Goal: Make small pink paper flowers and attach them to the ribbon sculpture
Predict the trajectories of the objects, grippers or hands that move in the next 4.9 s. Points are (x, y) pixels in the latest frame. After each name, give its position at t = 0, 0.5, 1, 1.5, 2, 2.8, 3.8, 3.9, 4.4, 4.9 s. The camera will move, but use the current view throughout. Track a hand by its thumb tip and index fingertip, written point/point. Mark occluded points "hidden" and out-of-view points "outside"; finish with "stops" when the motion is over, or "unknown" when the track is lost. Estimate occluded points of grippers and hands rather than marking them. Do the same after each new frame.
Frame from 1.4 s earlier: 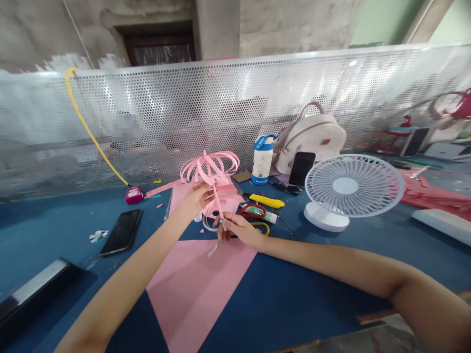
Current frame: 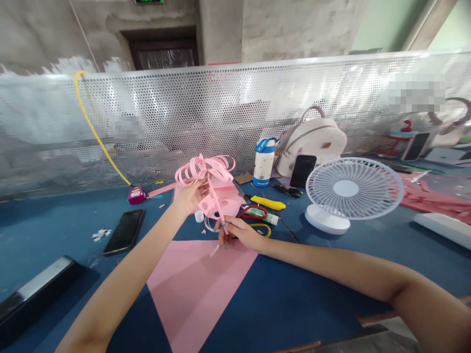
left hand: (208, 176)/(205, 175) (213, 180)/(211, 179) (213, 180)/(210, 180) (211, 177)/(208, 179) (211, 181)/(206, 178) (207, 184)/(205, 174) (212, 186)/(211, 180) (213, 184)/(211, 180) stops
right hand: (222, 223)/(218, 229) (223, 221)/(218, 228) (222, 222)/(216, 229) (221, 225)/(223, 241) (227, 216)/(221, 217) (233, 169)/(216, 171) (230, 172)/(215, 178) (228, 174)/(216, 181) (226, 178)/(219, 185) (228, 178)/(221, 184)

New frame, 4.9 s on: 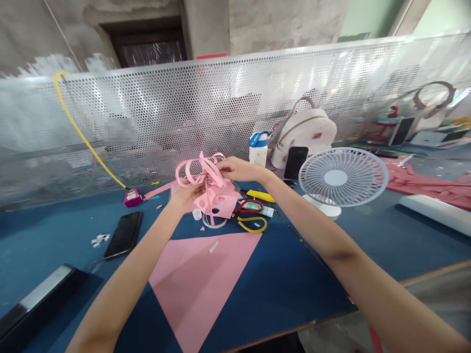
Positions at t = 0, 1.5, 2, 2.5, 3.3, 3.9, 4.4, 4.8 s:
pink looped ribbon sculpture: (202, 174) (213, 175) (205, 184) (211, 208) (211, 206) (217, 219) (221, 219) (222, 220)
left hand: (207, 179)/(203, 178) (214, 186)/(211, 181) (209, 194)/(205, 188) (209, 220)/(210, 216) (194, 205)/(203, 207) (199, 211)/(211, 210) (205, 227)/(210, 236) (203, 232)/(212, 237)

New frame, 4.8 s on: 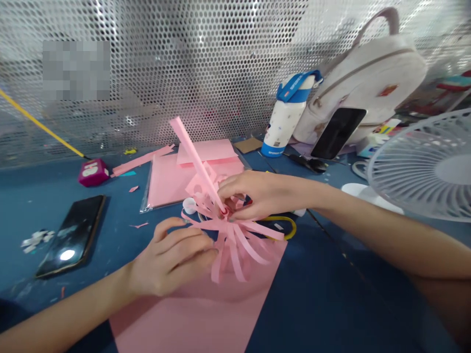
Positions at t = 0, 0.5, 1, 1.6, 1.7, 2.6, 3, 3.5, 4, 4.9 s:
pink looped ribbon sculpture: (229, 226) (227, 230) (226, 230) (225, 236) (226, 238) (230, 247) (228, 247) (223, 239) (237, 213) (226, 160)
small pink paper flower: (224, 212) (218, 221) (214, 218) (213, 223) (214, 226) hidden hidden hidden (99, 157) (164, 186)
left hand: (197, 249)/(211, 256) (197, 237)/(211, 240) (190, 235)/(212, 233) (184, 235)/(204, 230) (185, 239)/(208, 240) (196, 230)/(207, 236) (196, 233)/(204, 231) (177, 212)/(190, 210) (74, 163)/(93, 158) (158, 194)/(152, 184)
right hand: (233, 216)/(233, 218) (226, 213)/(219, 218) (221, 221)/(216, 221) (220, 224)/(216, 224) (221, 229)/(215, 226) (212, 228)/(203, 225) (212, 224)/(197, 219) (210, 225)/(197, 217) (225, 197)/(220, 204) (207, 171)/(200, 164)

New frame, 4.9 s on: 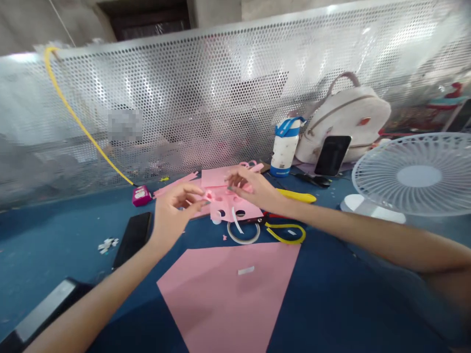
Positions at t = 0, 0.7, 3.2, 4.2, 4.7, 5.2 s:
small pink paper flower: (208, 196) (236, 229) (240, 224) (237, 229) stops
left hand: (205, 201)/(202, 195) (234, 232)/(230, 230) (237, 235)/(233, 223) (233, 231)/(236, 233) (231, 229)/(237, 229) (234, 231)/(237, 229)
right hand: (232, 188)/(227, 183) (240, 234)/(241, 227) (240, 228)/(242, 227) stops

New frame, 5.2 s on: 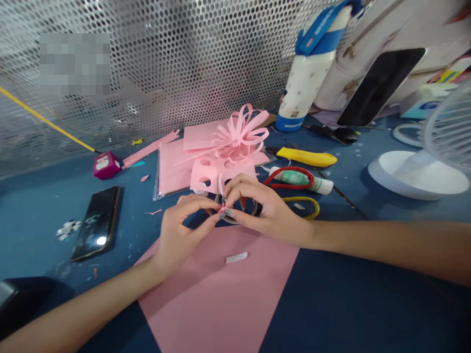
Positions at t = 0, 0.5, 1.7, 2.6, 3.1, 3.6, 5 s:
small pink paper flower: (222, 210) (224, 213) (217, 208) (216, 214) (214, 207) (215, 207) (217, 225)
left hand: (219, 212)/(222, 210) (223, 214)/(221, 216) (215, 209)/(217, 206) (214, 212)/(216, 213) (212, 207)/(217, 206) (214, 209)/(216, 207) (220, 220)/(226, 222)
right hand: (227, 212)/(228, 213) (231, 215)/(226, 212) (230, 211)/(224, 210) (239, 206)/(225, 210) (239, 207)/(224, 210) (239, 206)/(224, 211) (225, 228)/(217, 232)

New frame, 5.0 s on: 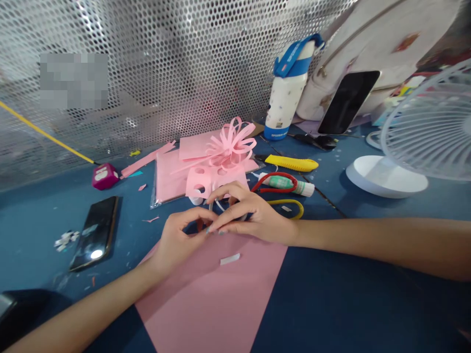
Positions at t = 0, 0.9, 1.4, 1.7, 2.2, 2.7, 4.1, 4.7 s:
small pink paper flower: (210, 228) (220, 228) (219, 226) (219, 221) (215, 220) (211, 216) (210, 222) (212, 225)
green and white glue stick: (286, 183) (286, 183) (286, 183) (283, 187) (289, 170) (283, 179) (204, 210) (205, 214)
left hand: (214, 224)/(219, 225) (215, 228)/(216, 225) (216, 227)/(219, 228) (216, 225)/(217, 220) (214, 224)/(217, 218) (212, 219)/(209, 215) (218, 222)/(218, 228) (216, 225)/(222, 235)
right hand: (218, 231)/(210, 234) (216, 238)/(201, 227) (280, 176)/(271, 170) (293, 192)/(272, 177) (294, 174)/(280, 164) (286, 169)/(282, 164) (213, 215)/(222, 202) (214, 219)/(219, 208)

